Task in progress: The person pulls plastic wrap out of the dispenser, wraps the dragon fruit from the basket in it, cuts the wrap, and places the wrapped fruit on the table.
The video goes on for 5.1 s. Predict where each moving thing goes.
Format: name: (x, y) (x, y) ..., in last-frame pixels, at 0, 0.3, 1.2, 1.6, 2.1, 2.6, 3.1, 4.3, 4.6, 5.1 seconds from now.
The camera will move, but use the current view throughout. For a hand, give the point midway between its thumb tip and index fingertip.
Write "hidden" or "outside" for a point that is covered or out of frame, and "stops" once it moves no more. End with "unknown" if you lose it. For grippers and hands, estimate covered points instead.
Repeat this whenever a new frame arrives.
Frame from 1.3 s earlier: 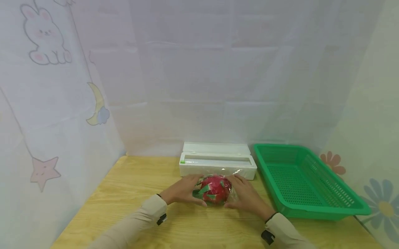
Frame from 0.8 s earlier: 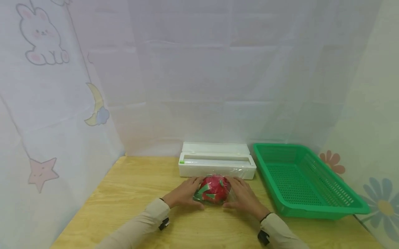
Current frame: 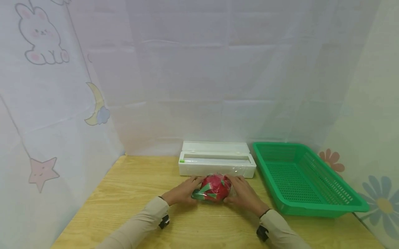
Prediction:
left hand: (206, 190) (206, 194) (197, 189) (199, 182) (198, 191) (206, 187) (212, 186) (210, 190) (205, 193) (205, 193)
right hand: (229, 189) (228, 192) (233, 183) (232, 182) (239, 182) (239, 201) (235, 183) (233, 180) (233, 178) (227, 176)

